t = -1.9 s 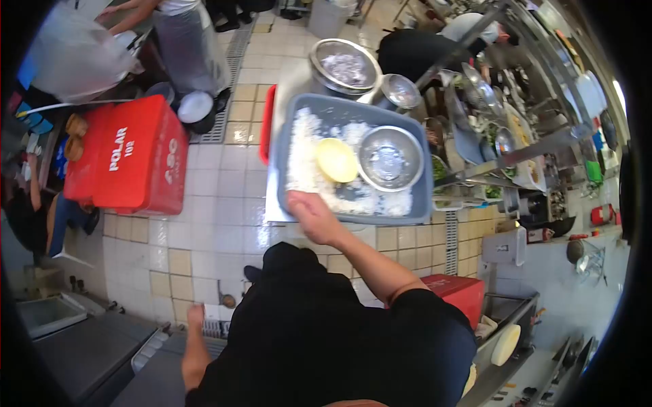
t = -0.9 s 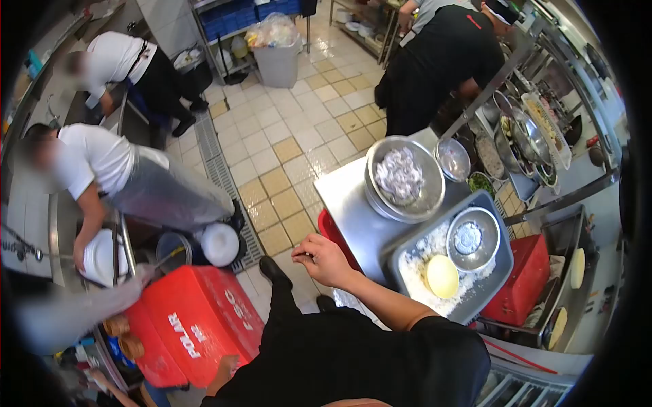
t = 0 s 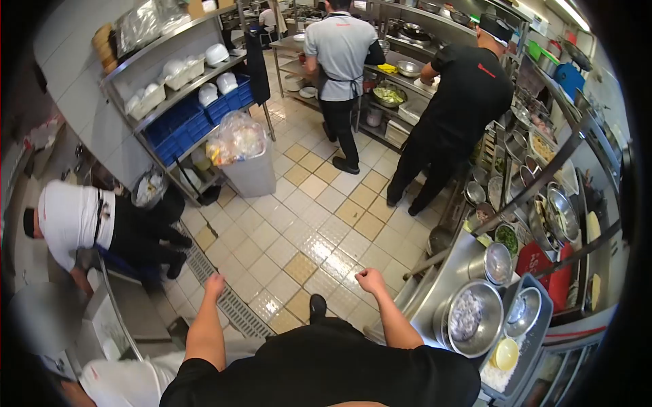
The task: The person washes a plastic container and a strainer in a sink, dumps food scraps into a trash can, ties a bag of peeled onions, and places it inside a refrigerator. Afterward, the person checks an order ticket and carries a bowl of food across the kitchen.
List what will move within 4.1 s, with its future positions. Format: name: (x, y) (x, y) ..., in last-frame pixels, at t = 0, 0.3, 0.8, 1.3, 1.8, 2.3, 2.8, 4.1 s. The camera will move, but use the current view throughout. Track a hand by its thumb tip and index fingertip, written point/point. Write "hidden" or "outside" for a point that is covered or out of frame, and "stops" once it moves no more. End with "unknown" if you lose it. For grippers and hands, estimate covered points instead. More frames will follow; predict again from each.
large steel mixing bowl: (409, 68) (409, 68) (409, 68) (409, 68) (409, 68) (409, 68) (402, 57) (327, 58)
left hand: (223, 277)/(224, 279) (196, 284)/(199, 289) (225, 163)/(225, 166) (266, 90)/(265, 94) (257, 97)/(258, 100) (288, 54)/(287, 56) (288, 25)/(289, 27) (288, 21)/(288, 22)
right hand: (357, 275)/(361, 276) (348, 194)/(352, 196) (338, 181)/(341, 187) (341, 178)/(339, 181) (370, 69)/(369, 70) (399, 53)/(394, 59) (378, 49)/(379, 49) (319, 50)/(320, 53)

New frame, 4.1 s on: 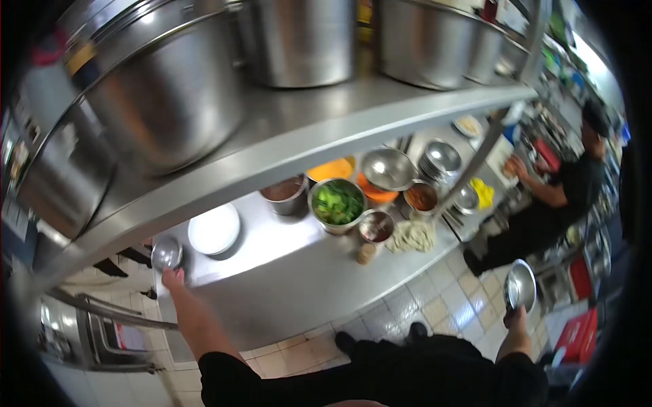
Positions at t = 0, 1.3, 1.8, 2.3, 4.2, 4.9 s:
large steel mixing bowl: (521, 287) (556, 319) (593, 268) (602, 226) hidden hidden
yellow cloth: (482, 192) (482, 192) (482, 192) (482, 192) (496, 180) (471, 145)
left hand: (174, 268)/(173, 268) (483, 235)/(481, 240) (519, 258)/(517, 260) (535, 281)/(531, 285) (479, 312)/(476, 313) (465, 317)/(460, 316)
right hand: (520, 296)/(514, 296) (551, 328)/(548, 325) (592, 274)/(589, 274) (605, 230)/(600, 231) (489, 186)/(492, 177) (459, 151)/(452, 145)

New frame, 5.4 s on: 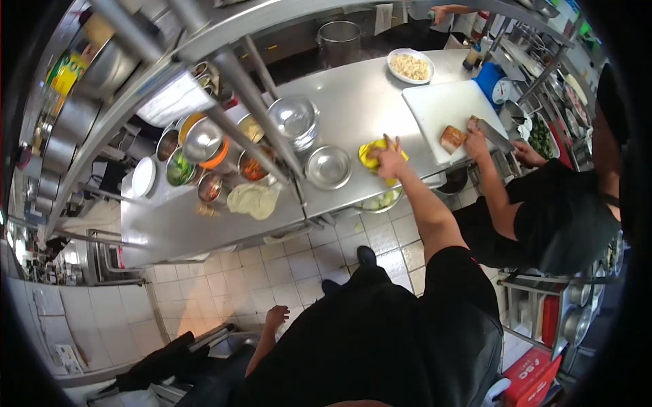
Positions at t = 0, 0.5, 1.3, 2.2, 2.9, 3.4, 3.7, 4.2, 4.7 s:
yellow cloth: (379, 160) (318, 249) stops
white paper order ticket: (173, 104) (173, 104) (174, 114) (174, 115) (156, 131) (148, 134) (154, 116) stops
left hand: (287, 310)/(288, 308) (269, 320)/(273, 318) (143, 130)/(148, 132) (142, 111)/(152, 105) (135, 130)/(141, 124) (130, 135)/(139, 127) (123, 157)/(139, 139) (300, 278)/(299, 276) (290, 302)/(291, 302)
right hand: (379, 170)/(372, 159) (400, 259)/(403, 257) (195, 130)/(214, 112) (211, 69)/(224, 64) (182, 97)/(201, 94) (183, 91)/(198, 88) (199, 89)/(218, 81) (409, 199)/(407, 199) (409, 96)/(407, 96)

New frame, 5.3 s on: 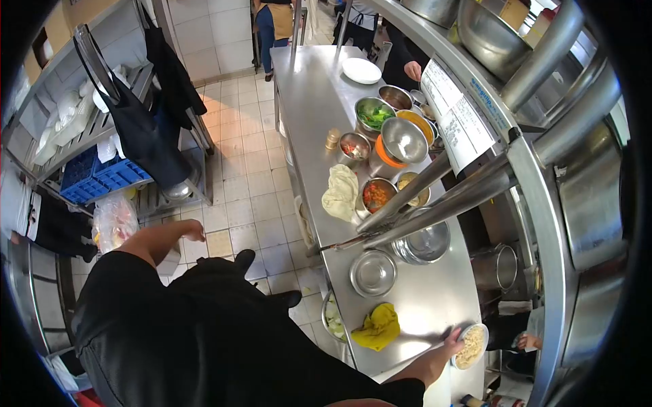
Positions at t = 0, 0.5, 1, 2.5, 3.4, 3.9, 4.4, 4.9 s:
white bowl of fried rice: (470, 346) (461, 332) (311, 306) outside outside outside outside outside
left hand: (204, 241)/(199, 237) (204, 224)/(201, 224) (191, 185)/(192, 185) (200, 44)/(201, 47) (201, 39)/(201, 44) (204, 40)/(204, 45) (201, 34)/(202, 37) (204, 25)/(204, 28)
right hand: (469, 339)/(467, 333) (455, 341)/(456, 336) (317, 360)/(327, 356) (256, 3)/(255, 4) (275, 2)/(273, 3) (273, 0)/(271, 1) outside outside

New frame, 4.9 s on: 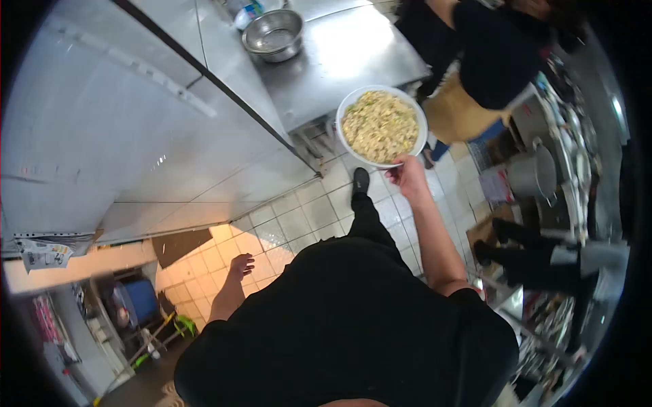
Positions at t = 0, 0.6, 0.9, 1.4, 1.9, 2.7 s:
white bowl of fried rice: (381, 126) outside outside outside stops
left hand: (248, 254)/(252, 255) (286, 236)/(292, 239) (290, 240)/(294, 243) (254, 218)/(255, 216) (276, 182)/(279, 184) (372, 283)/(370, 279)
right hand: (396, 158)/(388, 159) (344, 9)/(340, 11) (335, 8)/(331, 11) (393, 85)/(390, 88) (440, 279)/(432, 284) outside

